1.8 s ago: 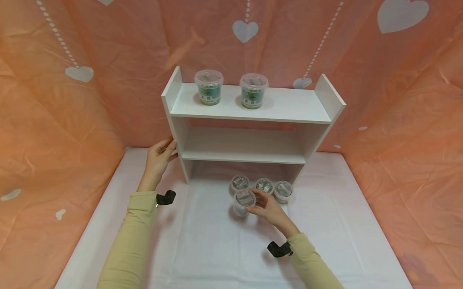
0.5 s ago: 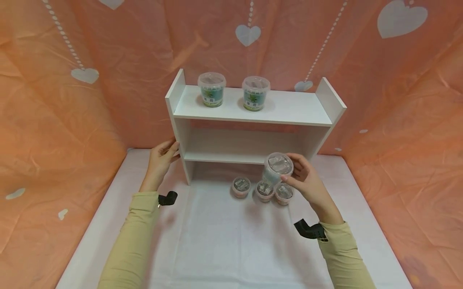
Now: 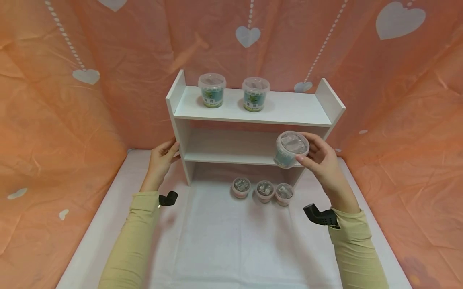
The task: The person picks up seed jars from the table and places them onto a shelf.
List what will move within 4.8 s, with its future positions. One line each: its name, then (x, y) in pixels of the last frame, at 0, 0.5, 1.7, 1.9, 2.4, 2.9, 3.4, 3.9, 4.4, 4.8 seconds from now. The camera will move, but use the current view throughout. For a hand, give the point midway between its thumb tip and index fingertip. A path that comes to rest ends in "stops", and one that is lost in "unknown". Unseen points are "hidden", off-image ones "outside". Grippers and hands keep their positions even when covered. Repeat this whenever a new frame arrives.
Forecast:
clear seed jar with blue-green label: (291, 149) (300, 122) (294, 103) (293, 103) (290, 100) stops
right hand: (294, 146) (304, 116) (295, 95) (295, 94) (293, 92) (296, 88) (307, 96) (317, 107) (316, 126) (309, 149)

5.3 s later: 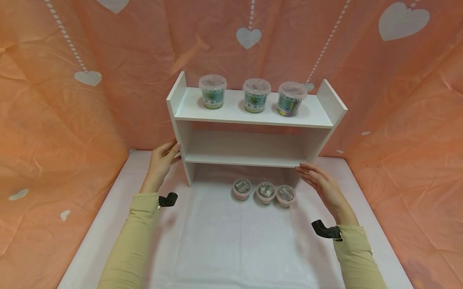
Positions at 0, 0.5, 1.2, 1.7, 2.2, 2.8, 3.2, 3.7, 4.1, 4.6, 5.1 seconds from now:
right hand: (302, 169) (300, 177) (299, 181) (295, 184) (293, 187) (285, 195) (284, 196) (285, 197) (287, 197) (289, 195) (287, 191)

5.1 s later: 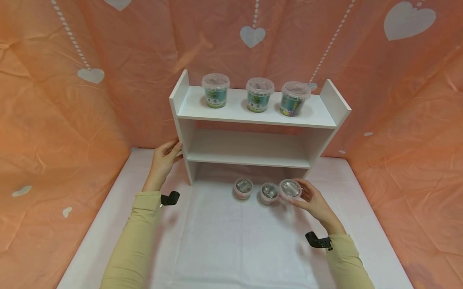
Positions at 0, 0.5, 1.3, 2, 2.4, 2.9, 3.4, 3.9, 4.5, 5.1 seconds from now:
small seed jar with pink label: (289, 191) (281, 184) (261, 164) (242, 148) (231, 147) (224, 146) (220, 145) stops
right hand: (288, 191) (280, 183) (260, 162) (242, 145) (230, 144) (222, 143) (218, 141) (217, 139) (233, 139) (254, 143)

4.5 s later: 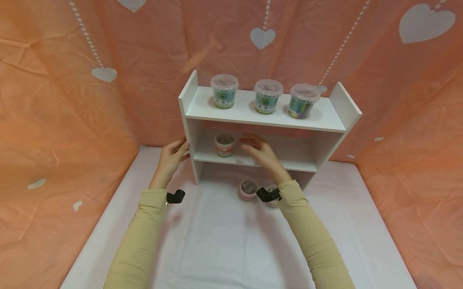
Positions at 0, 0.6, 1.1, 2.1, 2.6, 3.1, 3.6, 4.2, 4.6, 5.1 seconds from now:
right hand: (240, 140) (261, 145) (274, 166) (281, 181) (280, 184) (275, 191) (273, 195) (275, 196) stops

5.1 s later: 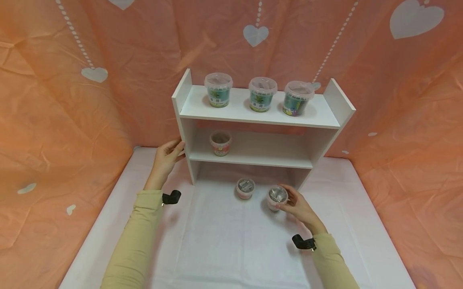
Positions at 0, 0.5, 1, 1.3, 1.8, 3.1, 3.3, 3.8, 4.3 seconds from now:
small seed jar with pink label: (277, 197) (277, 194) (277, 190) (276, 184) (273, 172) (261, 151) (259, 151) (256, 148) (255, 146)
right hand: (274, 196) (274, 192) (274, 187) (273, 182) (270, 170) (259, 148) (257, 148) (256, 145) (257, 143)

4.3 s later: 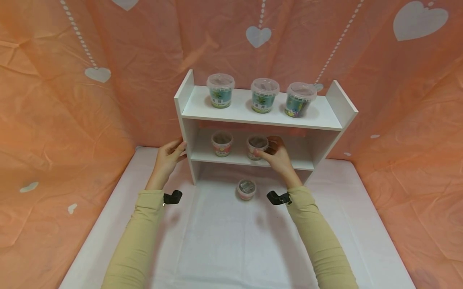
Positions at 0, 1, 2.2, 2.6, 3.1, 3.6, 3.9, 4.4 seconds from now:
right hand: (259, 144) (266, 146) (272, 169) (268, 178) (261, 184) (254, 187) (251, 187) (248, 188)

